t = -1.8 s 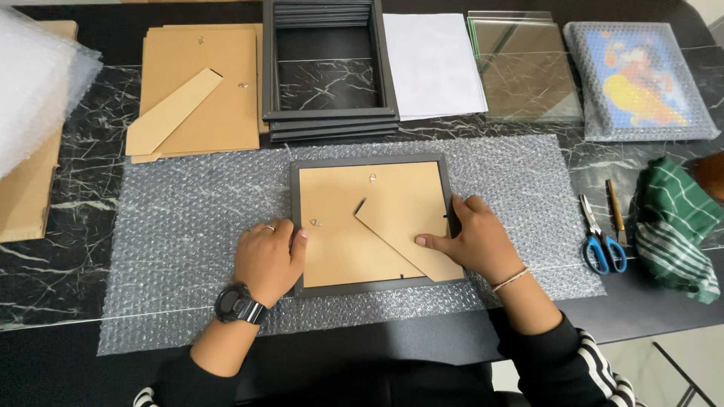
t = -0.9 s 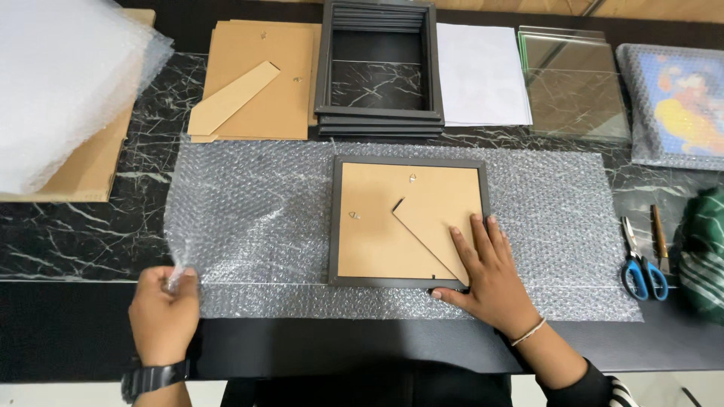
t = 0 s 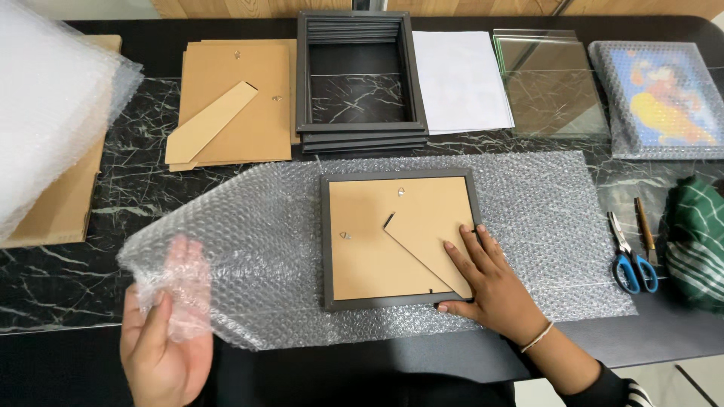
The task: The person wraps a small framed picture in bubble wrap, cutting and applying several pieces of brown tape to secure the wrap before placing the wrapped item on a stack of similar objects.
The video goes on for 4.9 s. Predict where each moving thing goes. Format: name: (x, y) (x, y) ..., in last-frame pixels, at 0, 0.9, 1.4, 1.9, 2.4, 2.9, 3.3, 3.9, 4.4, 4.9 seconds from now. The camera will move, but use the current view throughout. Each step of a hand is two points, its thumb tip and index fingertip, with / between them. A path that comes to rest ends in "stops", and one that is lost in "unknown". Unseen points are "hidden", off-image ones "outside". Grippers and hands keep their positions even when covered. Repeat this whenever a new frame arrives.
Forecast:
bubble wrap sheet: (379, 249) (482, 233) (481, 237) (464, 242) (463, 241) (469, 238) (469, 236) (450, 237) (459, 237) (466, 244)
blue-handled scissors: (629, 257) (629, 257) (629, 257) (629, 257) (629, 257) (630, 219) (643, 240) (648, 250) stops
left hand: (164, 296)/(161, 256) (474, 287)/(481, 283) (488, 296)/(490, 261) (449, 256)/(476, 247) (484, 299)/(495, 256) (480, 282)/(494, 262) (480, 288)/(478, 258) (479, 295)/(476, 260) (477, 294)/(474, 262) (449, 344)/(451, 306)
right hand: (439, 310)/(447, 245) (439, 306)/(450, 249) (468, 306)/(470, 266) (562, 262)/(582, 246) (610, 245)/(606, 232) (639, 244)/(619, 226) (633, 240)/(633, 237) (593, 257)/(609, 271) (604, 262)/(633, 283) outside

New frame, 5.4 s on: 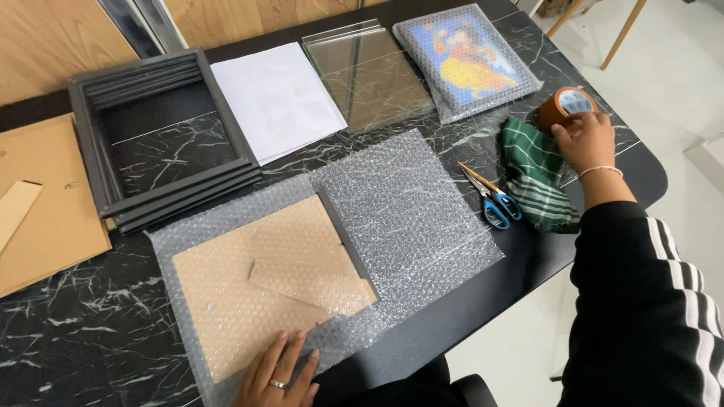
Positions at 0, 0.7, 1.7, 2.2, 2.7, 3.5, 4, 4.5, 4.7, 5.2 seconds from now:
bubble wrap sheet: (328, 258) (327, 261) (331, 240) stops
brown tape roll: (568, 110) (566, 105) (312, 302) (311, 282) (312, 297) (309, 318) (301, 307) (413, 207) (447, 194) (459, 192)
left hand: (317, 382)/(318, 352) (316, 363)/(319, 352) (337, 301)/(319, 254) (320, 283)/(306, 250) (322, 309)/(296, 265) (319, 342)/(291, 276) (307, 333)/(278, 273) (420, 217)/(380, 181) (447, 203)/(417, 170) (460, 203)/(428, 163)
right hand: (555, 126)/(572, 117) (546, 124)/(569, 127) (360, 290)/(340, 292) (358, 303)/(382, 287) (363, 307)/(370, 316) (378, 323)/(388, 338) (382, 306)/(363, 286) (443, 237)/(440, 238) (462, 230)/(464, 229) (463, 217)/(464, 224)

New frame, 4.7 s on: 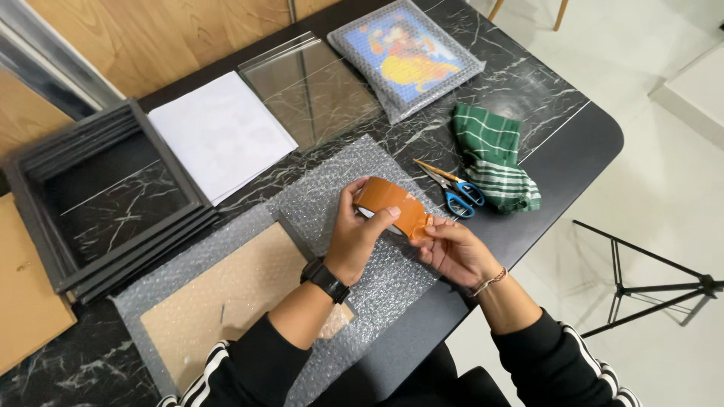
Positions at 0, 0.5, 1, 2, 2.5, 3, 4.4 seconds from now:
brown tape roll: (387, 205) (396, 200) (388, 207) (374, 214) (353, 212) (342, 219) (326, 203)
left hand: (398, 209)/(367, 179) (413, 205)/(378, 169) (396, 200)/(367, 179) (354, 204)/(354, 192) (317, 193)/(349, 194) (305, 204)/(342, 206) (356, 216)/(342, 192)
right hand: (425, 228)/(426, 227) (426, 213)/(430, 220) (426, 220)/(435, 225) (425, 236)/(411, 222) (439, 239)/(418, 222) (433, 246)/(421, 230) (425, 254)/(415, 237)

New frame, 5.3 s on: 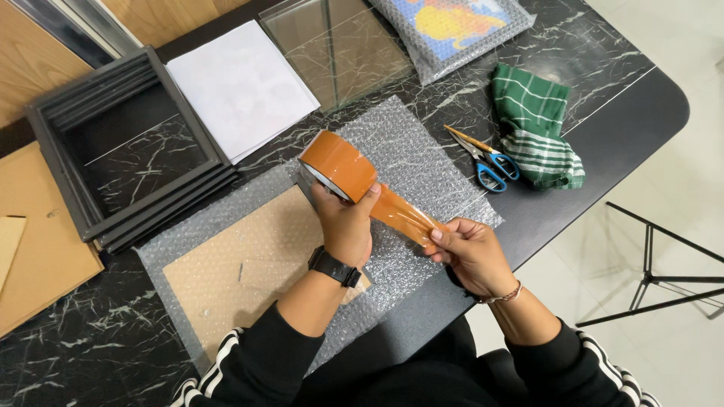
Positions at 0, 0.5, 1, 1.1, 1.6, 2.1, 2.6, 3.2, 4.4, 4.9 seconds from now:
brown tape roll: (337, 166) (339, 161) (335, 161) (336, 162) (331, 159) (345, 151) (338, 132) (362, 122) (420, 99) (417, 90)
blue-handled scissors: (486, 162) (486, 162) (486, 162) (486, 162) (486, 162) (482, 161) (496, 173) (464, 231) (464, 197) (460, 195)
left hand: (383, 182)/(337, 165) (387, 177)/(341, 163) (381, 176)/(329, 157) (385, 178)/(332, 163) (374, 173)/(319, 156) (380, 176)/(334, 151) (378, 164)/(340, 130) (387, 176)/(362, 116) (432, 152)/(406, 94) (438, 143)/(403, 85)
right hand: (430, 232)/(436, 236) (435, 228)/(443, 228) (433, 237)/(433, 213) (431, 241)/(432, 204) (427, 232)/(432, 237) (491, 174)/(500, 161) (500, 188)/(513, 174) (478, 264)/(482, 234) (475, 225)/(482, 200) (474, 213)/(483, 197)

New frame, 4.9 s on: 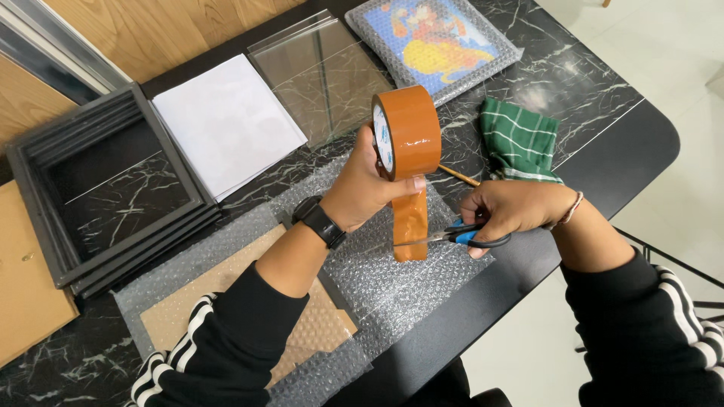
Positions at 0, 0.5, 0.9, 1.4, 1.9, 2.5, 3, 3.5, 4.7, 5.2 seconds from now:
brown tape roll: (406, 132) (392, 132) (399, 150) (453, 104) (463, 114) (454, 124) stops
blue-handled scissors: (452, 234) (449, 242) (509, 243) (537, 264) (525, 254) (524, 225) (531, 192) (503, 192) (467, 232) (467, 232)
small piece of brown tape: hidden (412, 263) (468, 249) (486, 266) (474, 259) (470, 233) (473, 191) (442, 194) (282, 288) (288, 295)
left hand: (428, 184)/(393, 124) (417, 177)/(377, 124) (415, 193)/(387, 152) (477, 144)/(445, 102) (487, 136)/(440, 93) (474, 156)/(434, 96) (446, 134)/(430, 117) (446, 193)/(436, 199) (279, 297)/(269, 294) (289, 313)/(284, 305)
right hand: (466, 254)/(476, 236) (465, 262)/(472, 244) (521, 266)/(540, 249) (540, 288)/(559, 278) (528, 280)/(549, 264) (519, 252)/(550, 234) (519, 217)/(533, 208) (500, 213)/(510, 209) (285, 293)/(283, 288) (302, 288)/(304, 298)

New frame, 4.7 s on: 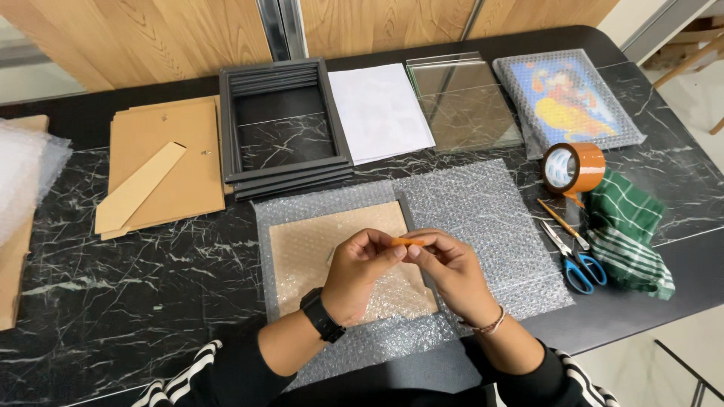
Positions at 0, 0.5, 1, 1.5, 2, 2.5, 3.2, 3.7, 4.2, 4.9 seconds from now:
small piece of brown tape: (407, 242) (408, 251) (419, 257) (412, 254) (408, 246) (407, 247) (418, 242) (419, 272) (404, 290) (436, 311)
left hand: (406, 247)/(393, 244) (411, 262)/(402, 256) (413, 252)/(410, 246) (405, 246)/(402, 247) (401, 245)/(401, 246) (402, 251)/(400, 256) (400, 251)/(395, 260) (366, 297)/(379, 289) (381, 292)/(385, 285) (419, 294)/(427, 296)
right hand: (410, 247)/(405, 244) (419, 250)/(416, 259) (417, 258)/(417, 269) (427, 246)/(418, 269) (404, 255)/(404, 255) (405, 250)/(409, 272) (423, 247)/(419, 254) (421, 274)/(425, 275) (407, 293)/(408, 291) (425, 302)/(427, 298)

